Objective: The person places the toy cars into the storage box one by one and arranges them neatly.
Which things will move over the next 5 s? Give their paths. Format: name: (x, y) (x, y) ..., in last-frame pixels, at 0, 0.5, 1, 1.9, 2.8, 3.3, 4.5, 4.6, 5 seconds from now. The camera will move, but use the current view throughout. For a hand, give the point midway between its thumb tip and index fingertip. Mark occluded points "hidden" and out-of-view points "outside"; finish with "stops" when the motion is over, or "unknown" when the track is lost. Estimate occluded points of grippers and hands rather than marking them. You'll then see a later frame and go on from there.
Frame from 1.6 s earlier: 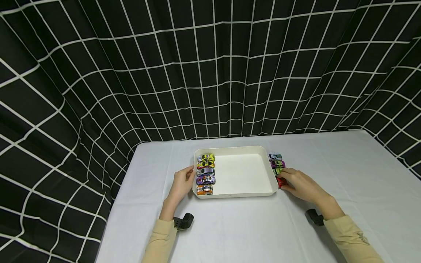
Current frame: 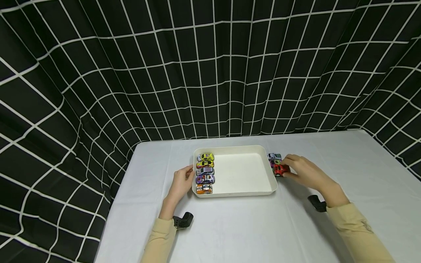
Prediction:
red toy car: (281, 169) (271, 164) (260, 161) (244, 160) (234, 158) (229, 157) (224, 156) stops
right hand: (286, 171) (276, 167) (265, 163) (248, 163) (238, 161) (234, 160) (230, 157) stops

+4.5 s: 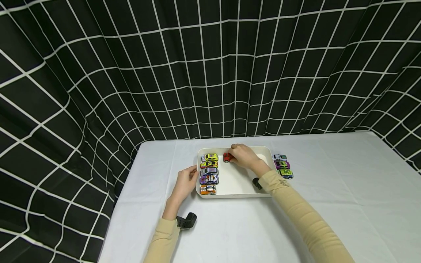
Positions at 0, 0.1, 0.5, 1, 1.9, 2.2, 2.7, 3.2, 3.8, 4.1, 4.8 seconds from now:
right hand: (234, 158) (234, 158) (233, 157) (233, 157) (253, 156) (264, 156) (278, 158) (287, 167) (288, 172) stops

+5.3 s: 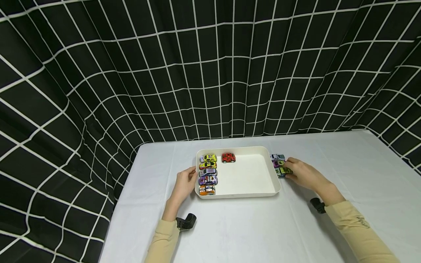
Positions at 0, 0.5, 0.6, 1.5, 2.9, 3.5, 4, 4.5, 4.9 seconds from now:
green and blue toy car: (284, 172) (284, 167) (284, 166) (273, 159) (247, 162) (240, 164) (234, 166) (231, 166) (230, 165)
right hand: (290, 173) (292, 169) (292, 167) (281, 161) (255, 163) (248, 166) (242, 167) (238, 167) (237, 167)

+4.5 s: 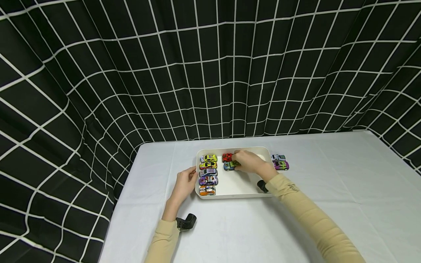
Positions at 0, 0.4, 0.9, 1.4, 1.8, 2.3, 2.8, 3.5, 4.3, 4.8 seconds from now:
right hand: (239, 168) (238, 167) (237, 167) (237, 167) (239, 165) (249, 162) (265, 161) (282, 164) (285, 167) (285, 166)

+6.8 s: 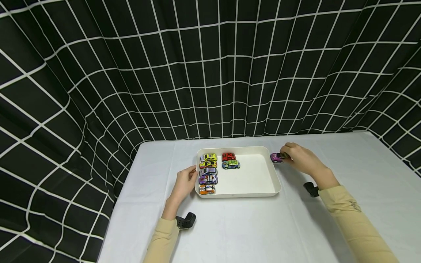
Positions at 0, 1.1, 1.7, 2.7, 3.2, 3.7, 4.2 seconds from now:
purple and green toy car: (279, 157) (261, 158) (250, 162) (239, 168) (235, 170) (233, 172) (231, 172)
right hand: (287, 159) (269, 159) (259, 163) (247, 169) (244, 172) (242, 173) (240, 173)

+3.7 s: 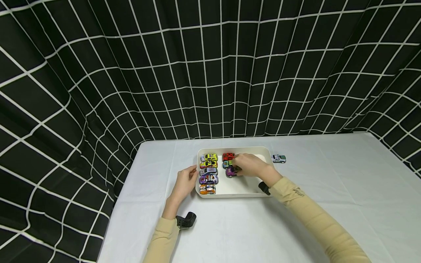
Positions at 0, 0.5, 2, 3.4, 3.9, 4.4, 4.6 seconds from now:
right hand: (243, 173) (240, 174) (239, 173) (271, 163) (282, 161) (286, 159) (285, 159)

